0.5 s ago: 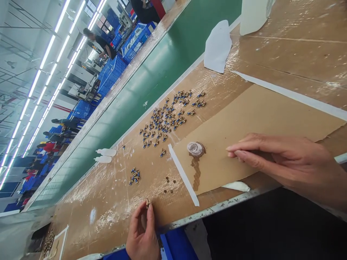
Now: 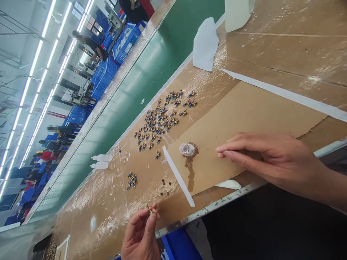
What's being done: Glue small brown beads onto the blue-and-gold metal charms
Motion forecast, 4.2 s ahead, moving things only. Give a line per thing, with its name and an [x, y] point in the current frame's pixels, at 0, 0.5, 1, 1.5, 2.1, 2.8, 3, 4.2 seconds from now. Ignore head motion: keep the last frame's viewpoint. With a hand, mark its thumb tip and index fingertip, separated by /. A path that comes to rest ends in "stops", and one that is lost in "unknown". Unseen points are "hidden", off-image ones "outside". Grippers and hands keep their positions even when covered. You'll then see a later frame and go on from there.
blue-and-gold metal charm: [150, 210] [173, 159] [185, 144] [181, 146] [182, 143] [174, 153] [155, 176] [159, 196]
left hand: [153, 215]/[144, 211] [174, 165]/[167, 160] [184, 146]/[181, 145] [182, 148]/[177, 149] [182, 144]/[178, 144] [174, 155]/[163, 152] [155, 176]/[144, 177] [158, 198]/[154, 199]
right hand: [230, 154]/[219, 154] [232, 151]/[219, 151] [237, 145]/[223, 147] [240, 145]/[225, 147] [239, 145]/[223, 147] [244, 143]/[229, 146] [243, 144]/[230, 148] [235, 155]/[225, 153]

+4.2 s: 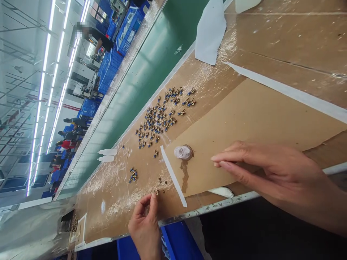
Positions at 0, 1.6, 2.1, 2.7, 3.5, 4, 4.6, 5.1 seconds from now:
blue-and-gold metal charm: [156, 193] [165, 219] [177, 259] [156, 209] hidden hidden hidden hidden
left hand: [154, 194]/[151, 195] [166, 228]/[163, 228] unknown
right hand: [226, 166]/[215, 164] [197, 219]/[184, 223] [187, 255]/[181, 257] [196, 228]/[175, 232] [214, 183]/[202, 177] [215, 183]/[202, 179] [217, 180]/[206, 175] [215, 183]/[201, 177]

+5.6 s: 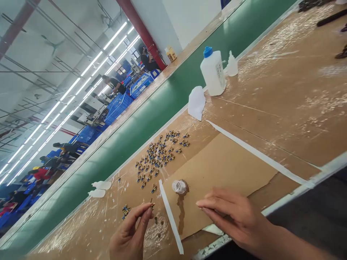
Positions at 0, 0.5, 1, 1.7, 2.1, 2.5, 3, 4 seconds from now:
blue-and-gold metal charm: [152, 204] [174, 182] [176, 179] [148, 208] [153, 220] [154, 219] [148, 229] [154, 221]
left hand: [150, 211]/[147, 204] [174, 186]/[171, 185] [176, 183]/[174, 184] [147, 212]/[141, 210] [151, 221]/[148, 224] [154, 218]/[150, 221] outside [102, 250]/[111, 247]
right hand: [209, 210]/[197, 209] [211, 207]/[199, 206] [212, 205]/[201, 204] [212, 209]/[201, 207] [210, 212]/[198, 206] [213, 211]/[202, 206] [166, 250]/[163, 237] [197, 236]/[190, 240]

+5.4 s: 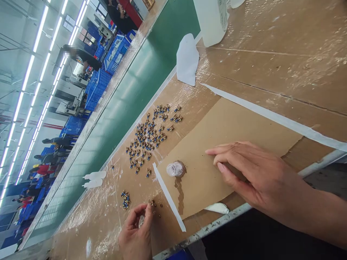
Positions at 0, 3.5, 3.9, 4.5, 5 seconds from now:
blue-and-gold metal charm: [152, 204] outside outside [149, 219] [128, 161]
right hand: [221, 166]/[215, 166] outside outside [213, 248]/[194, 253] [213, 186]/[204, 179]

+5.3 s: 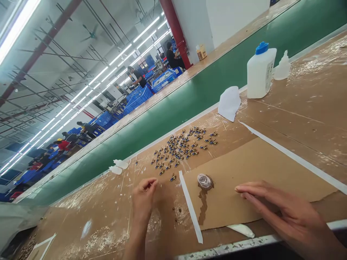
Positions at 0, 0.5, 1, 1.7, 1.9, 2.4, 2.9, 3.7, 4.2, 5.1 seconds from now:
blue-and-gold metal charm: hidden hidden hidden hidden [139, 199] [138, 200] [136, 199] [172, 200] [195, 178] [202, 172]
left hand: [157, 180]/[157, 181] [172, 213]/[175, 209] [177, 213]/[181, 210] [138, 203]/[139, 200] [138, 200]/[139, 197] [139, 199]/[137, 198] [138, 198]/[136, 199] [170, 201]/[164, 198] [199, 182]/[188, 178] [206, 174]/[195, 173]
right hand: [248, 198]/[239, 191] [248, 199]/[239, 193] [249, 198]/[240, 192] [248, 199]/[239, 193] [248, 199]/[239, 193] [248, 199]/[239, 192] [248, 199]/[238, 193] [254, 197]/[241, 191] [261, 195]/[249, 188] [264, 194]/[253, 187]

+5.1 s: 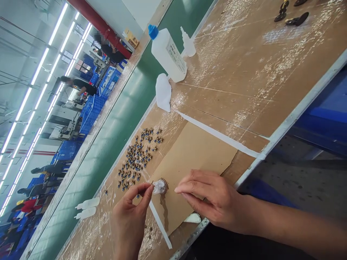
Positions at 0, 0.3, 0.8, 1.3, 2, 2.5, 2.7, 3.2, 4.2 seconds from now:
blue-and-gold metal charm: [153, 183] [153, 185] [142, 238] [145, 234] [145, 241] [145, 238] [145, 238] [144, 241] [149, 232]
left hand: [153, 186]/[149, 187] [153, 187]/[148, 188] [140, 242]/[135, 241] [144, 237]/[142, 238] [142, 244]/[145, 243] [143, 240]/[148, 242] [143, 240]/[144, 242] [142, 244]/[142, 244] [148, 236]/[148, 238]
right hand: [186, 194]/[175, 194] [186, 194]/[175, 193] [185, 211]/[172, 214] [183, 214]/[168, 214] [161, 252]/[158, 252] [164, 246]/[158, 247] [166, 246]/[162, 248] [161, 257]/[160, 248] [190, 179]/[188, 182]

